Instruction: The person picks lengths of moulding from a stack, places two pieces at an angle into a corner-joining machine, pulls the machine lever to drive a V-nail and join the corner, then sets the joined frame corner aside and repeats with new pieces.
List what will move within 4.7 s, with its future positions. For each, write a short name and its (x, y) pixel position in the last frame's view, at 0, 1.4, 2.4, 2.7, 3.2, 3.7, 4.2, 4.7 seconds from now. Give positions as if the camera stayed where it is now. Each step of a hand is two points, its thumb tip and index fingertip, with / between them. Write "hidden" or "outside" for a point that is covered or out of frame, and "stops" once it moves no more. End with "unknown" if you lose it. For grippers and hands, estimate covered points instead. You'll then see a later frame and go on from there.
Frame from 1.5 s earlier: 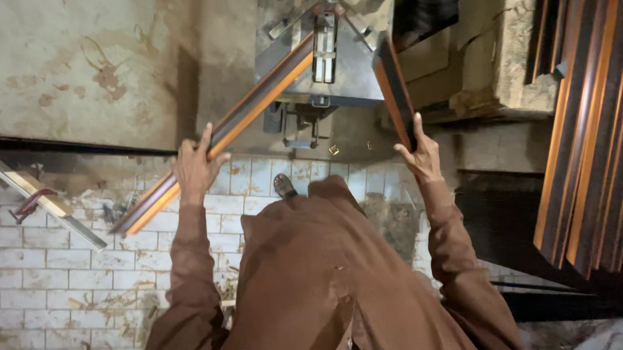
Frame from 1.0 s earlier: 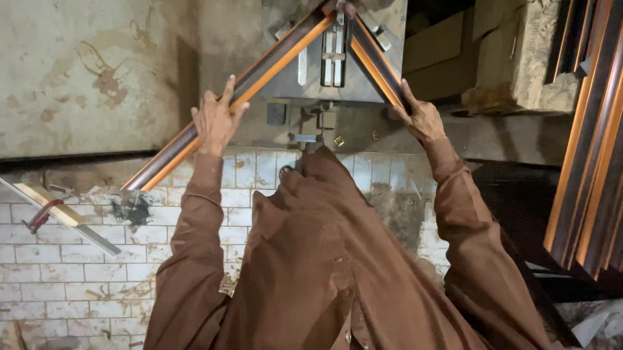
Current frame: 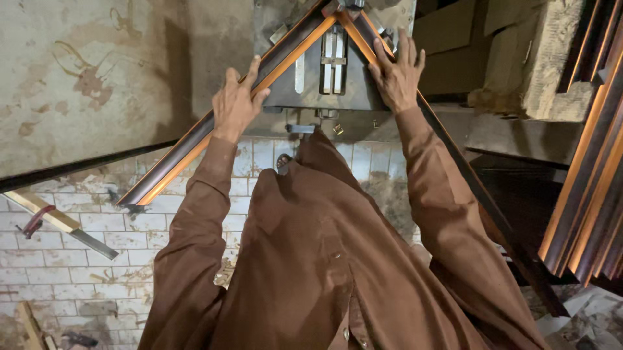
short brown and orange moulding: (237, 101) (239, 118) (238, 117) (238, 116) (237, 122) (235, 123) (235, 105) (239, 106)
long brown and orange moulding: (436, 128) (435, 154) (429, 142) (431, 145) (434, 149) (435, 153) (440, 135) (443, 141)
left hand: (272, 91)/(259, 49) (319, 59)/(305, 27) (318, 60)/(304, 21) (320, 59)/(306, 22) (320, 64)/(307, 24) (322, 63)/(305, 27) (326, 37)/(308, 9) (282, 74)/(254, 45)
right hand: (364, 58)/(372, 28) (346, 58)/(365, 29) (346, 64)/(362, 33) (346, 64)/(364, 33) (347, 67)/(365, 36) (352, 72)/(371, 39) (350, 42)/(370, 12) (351, 44)/(369, 14)

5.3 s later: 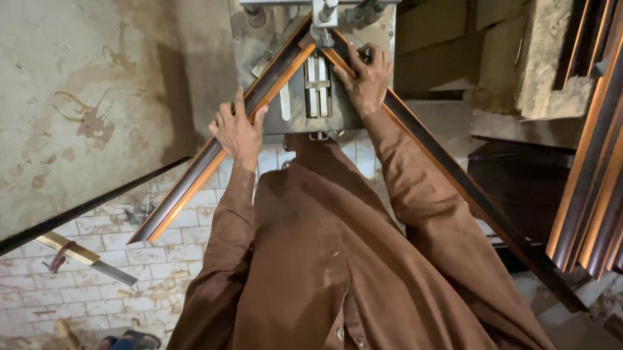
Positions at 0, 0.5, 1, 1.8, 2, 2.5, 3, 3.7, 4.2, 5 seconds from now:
short brown and orange moulding: (230, 131) (229, 133) (228, 131) (249, 148) (299, 197) (411, 245) (485, 272) (602, 290) outside hidden
long brown and orange moulding: (435, 154) (436, 155) (443, 162) (431, 206) (436, 261) outside (545, 314) outside outside outside
left hand: (270, 99)/(238, 77) (270, 100)/(237, 79) (266, 114)/(230, 82) (252, 196)/(220, 167) (359, 233)/(373, 212) (403, 267)/(424, 269) (454, 258)/(475, 254) (431, 226)/(437, 213) (435, 250)/(436, 236) (446, 256)/(446, 240)
right hand: (331, 62)/(344, 33) (332, 64)/(347, 34) (346, 89)/(364, 52) (449, 227)/(460, 218) (449, 249)/(449, 248) outside unknown

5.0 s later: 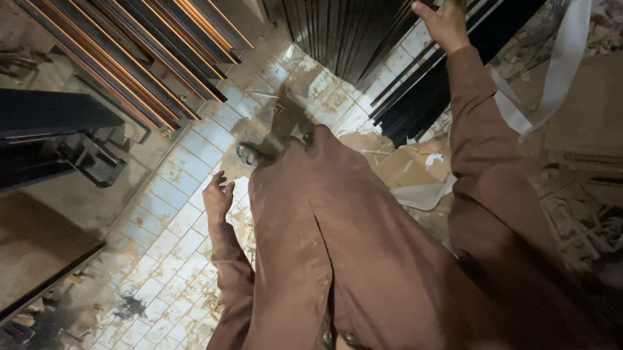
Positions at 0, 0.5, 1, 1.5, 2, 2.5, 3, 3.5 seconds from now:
long brown and orange moulding: (407, 21) (404, 1) hidden hidden hidden hidden hidden hidden
left hand: (233, 181)/(222, 167) (236, 185)/(224, 173) (208, 178)/(193, 168) outside outside outside outside (54, 139)/(23, 129)
right hand: (410, 3)/outside outside (356, 16)/outside (205, 6)/outside (203, 19)/outside (186, 27)/outside outside (268, 149)/(277, 126)

